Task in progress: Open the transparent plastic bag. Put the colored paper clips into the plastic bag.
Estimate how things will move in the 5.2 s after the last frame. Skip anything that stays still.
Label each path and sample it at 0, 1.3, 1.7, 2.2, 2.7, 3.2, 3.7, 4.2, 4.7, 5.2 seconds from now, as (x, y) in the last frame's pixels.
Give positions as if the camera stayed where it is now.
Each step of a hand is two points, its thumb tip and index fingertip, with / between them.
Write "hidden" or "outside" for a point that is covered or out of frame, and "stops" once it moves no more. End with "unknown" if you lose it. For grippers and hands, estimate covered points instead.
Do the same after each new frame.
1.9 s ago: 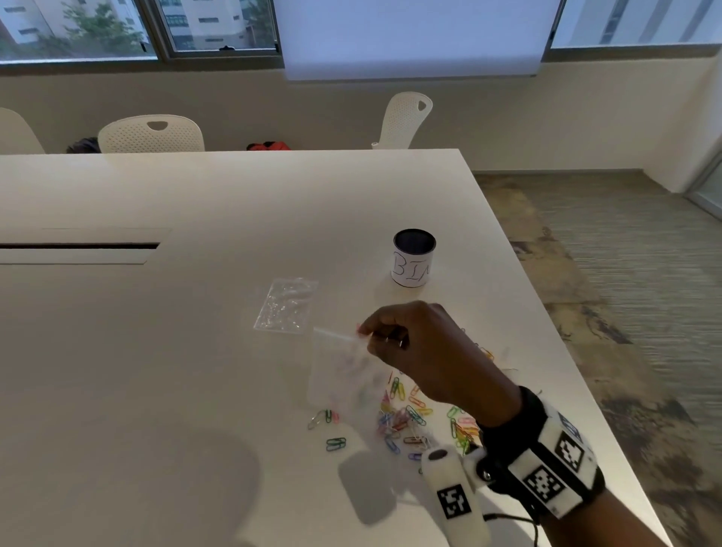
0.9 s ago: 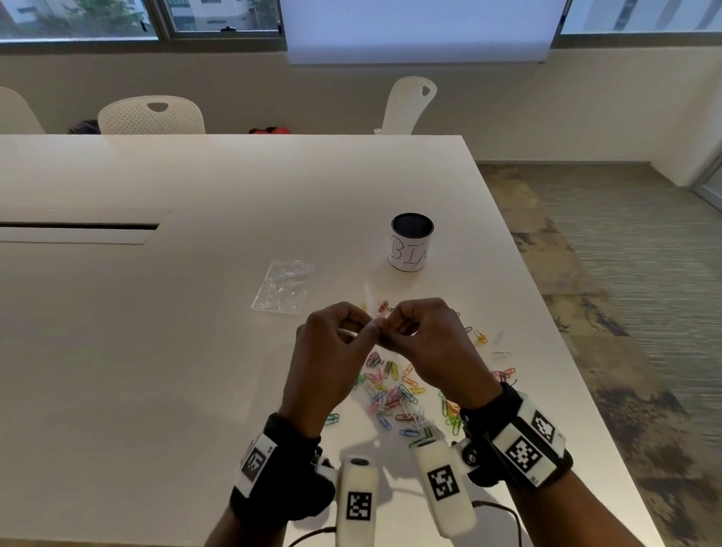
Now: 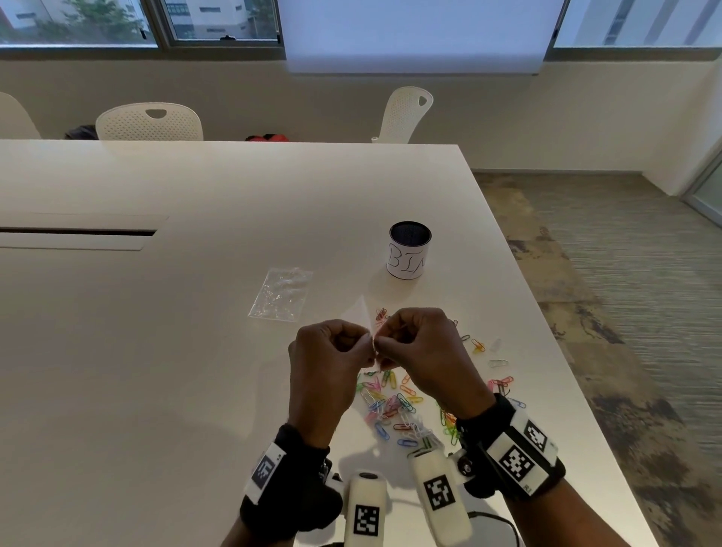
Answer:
transparent plastic zip bag: (367, 329) (368, 334) (368, 332) (350, 348) (329, 343) (322, 343) (318, 336) stops
bunch of colored paper clips: hidden hidden hidden hidden hidden hidden (372, 338) (379, 336) (338, 313) hidden
left hand: (373, 335)/(371, 333) (356, 333)/(350, 336) (373, 353)/(352, 329) (374, 392)/(350, 302) (346, 374)/(324, 317) (340, 376)/(320, 318) (333, 365)/(313, 312) stops
right hand: (375, 342)/(380, 340) (376, 348)/(388, 331) (387, 334)/(391, 326) (368, 348)/(372, 340) (399, 315)/(400, 309) (378, 361)/(370, 310) (369, 350)/(366, 345) (382, 337)/(381, 333) (346, 320)/(342, 312) (352, 298)/(347, 292)

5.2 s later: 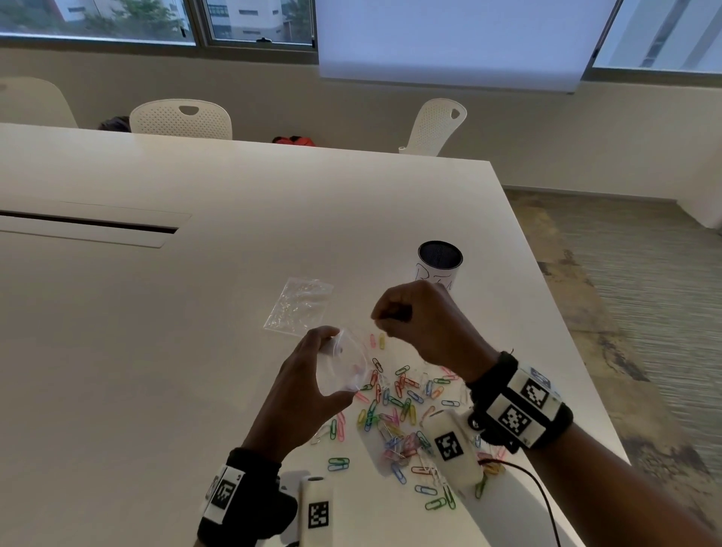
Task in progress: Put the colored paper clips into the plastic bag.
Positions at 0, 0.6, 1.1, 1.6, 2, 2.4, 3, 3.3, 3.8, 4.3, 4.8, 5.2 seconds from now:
transparent plastic zip bag: (343, 361) (315, 347) (321, 347) (326, 350) (333, 353) (336, 354) (332, 355) (318, 352) (314, 351) (320, 351) (329, 350) (339, 352)
bunch of colored paper clips: hidden hidden hidden (383, 390) (401, 378) (372, 335) hidden hidden hidden hidden hidden hidden
bunch of colored paper clips: hidden hidden hidden hidden hidden hidden hidden hidden hidden (369, 389) (381, 400) (391, 385)
left hand: (357, 393)/(339, 337) (332, 375)/(311, 319) (335, 378)/(316, 321) (339, 379)/(319, 316) (347, 383)/(326, 318) (353, 383)/(330, 318) (347, 383)/(325, 320) (335, 380)/(314, 320) (330, 377)/(309, 318) (335, 378)/(314, 319) (342, 378)/(323, 318) (350, 379)/(334, 319)
right hand: (378, 324)/(373, 317) (376, 338)/(364, 332) (377, 411)/(362, 376) (385, 382)/(382, 387) (404, 374)/(401, 371) (378, 337)/(376, 329) (349, 327)/(341, 322) (360, 388)/(354, 374) (336, 459)/(318, 441) (360, 410)/(345, 382) (376, 422)/(358, 387) (395, 404)/(390, 393)

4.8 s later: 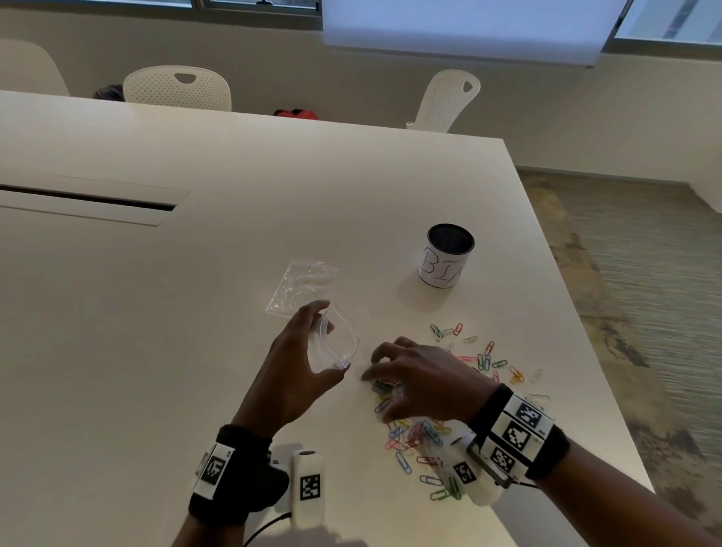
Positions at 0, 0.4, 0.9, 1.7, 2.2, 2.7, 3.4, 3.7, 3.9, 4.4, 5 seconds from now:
transparent plastic zip bag: (334, 338) (344, 340) (355, 344) (355, 345) (354, 344) (364, 344) (371, 342) (368, 342) (368, 342) (366, 346) (363, 349)
bunch of colored paper clips: (386, 389) (398, 375) (414, 354) (364, 330) hidden hidden hidden hidden hidden hidden hidden
bunch of colored paper clips: hidden hidden hidden hidden hidden hidden (427, 389) (426, 395) (431, 386) (443, 360) (370, 338)
left hand: (347, 367)/(328, 305) (355, 368)/(339, 305) (368, 373)/(352, 308) (369, 374)/(353, 308) (366, 373)/(351, 308) (375, 375)/(361, 307) (379, 375)/(367, 308) stops
right hand: (381, 411)/(363, 375) (401, 393)/(396, 382) (421, 361)/(418, 353) (370, 327)/(367, 316) (404, 333)/(400, 329) (400, 399)/(394, 393) (419, 411)/(409, 374) (421, 401)/(411, 389) (428, 386)/(424, 389) (449, 364)/(444, 356) (379, 341)/(369, 326)

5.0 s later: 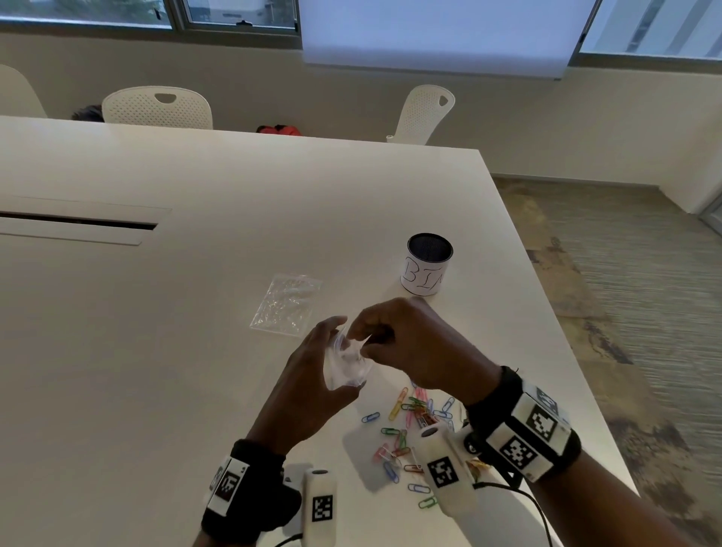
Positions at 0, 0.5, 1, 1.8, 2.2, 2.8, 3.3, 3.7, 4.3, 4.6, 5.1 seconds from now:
bunch of colored paper clips: hidden hidden hidden (414, 384) (423, 377) (366, 344) hidden hidden hidden hidden hidden
right hand: (360, 351)/(350, 337) (438, 321)/(431, 316) (439, 346)/(417, 336) (410, 390)/(403, 382) (421, 381)/(418, 377) (364, 342)/(362, 330) (360, 333)/(356, 326) (411, 368)/(403, 354) (409, 441)/(398, 392) (409, 425)/(394, 408) (419, 399)/(415, 401)

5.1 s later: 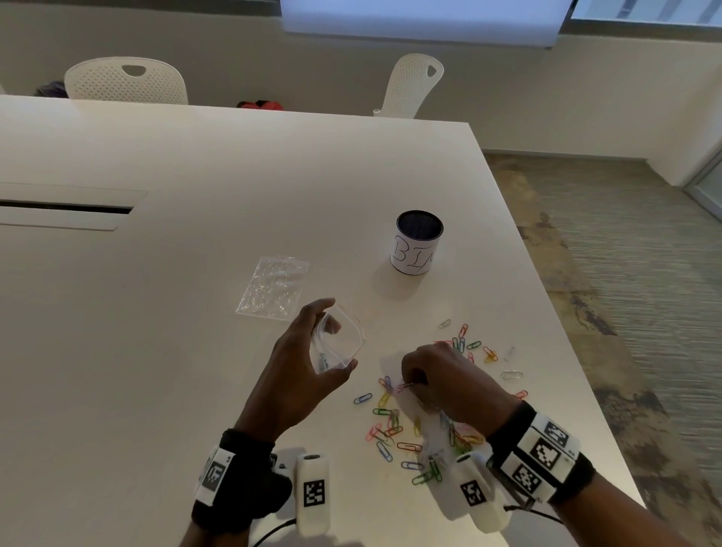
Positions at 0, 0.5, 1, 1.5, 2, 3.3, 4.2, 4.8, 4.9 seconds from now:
bunch of colored paper clips: (406, 386) (404, 340) (341, 335) hidden hidden hidden hidden hidden hidden
bunch of colored paper clips: hidden hidden hidden hidden hidden (428, 400) (424, 367) (339, 327) (342, 343)
right hand: (411, 379)/(406, 381) (403, 335)/(403, 330) (351, 319)/(343, 308) (385, 306)/(380, 298) (367, 415)/(350, 399) (424, 431)/(395, 379) (432, 369)/(425, 357) (344, 326)/(333, 313) (344, 322)/(333, 311)

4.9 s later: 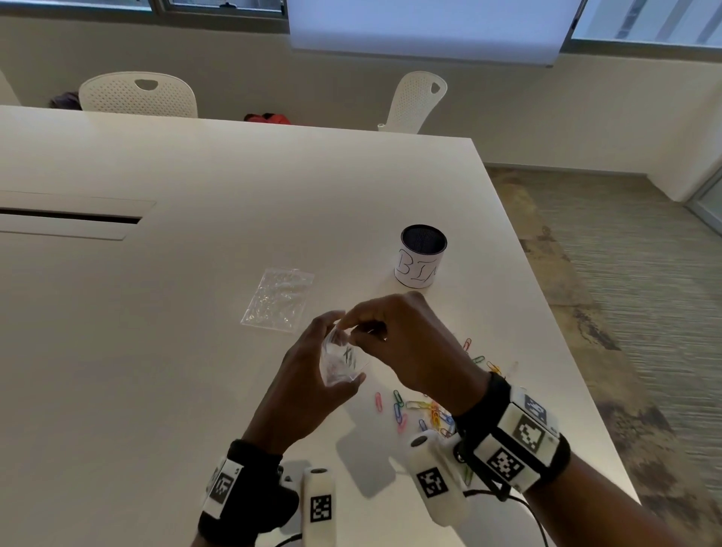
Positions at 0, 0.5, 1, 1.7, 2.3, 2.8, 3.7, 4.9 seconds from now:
transparent plastic zip bag: (341, 356) (351, 353) stops
bunch of colored paper clips: hidden hidden (455, 366) (439, 400) (437, 398) (433, 358) hidden hidden
right hand: (350, 336)/(339, 325) (476, 330)/(463, 323) (465, 352)/(442, 341) (427, 425)/(420, 381) (438, 397)/(435, 397) (436, 359)/(434, 348) (458, 325)/(448, 317) (506, 406)/(503, 385)

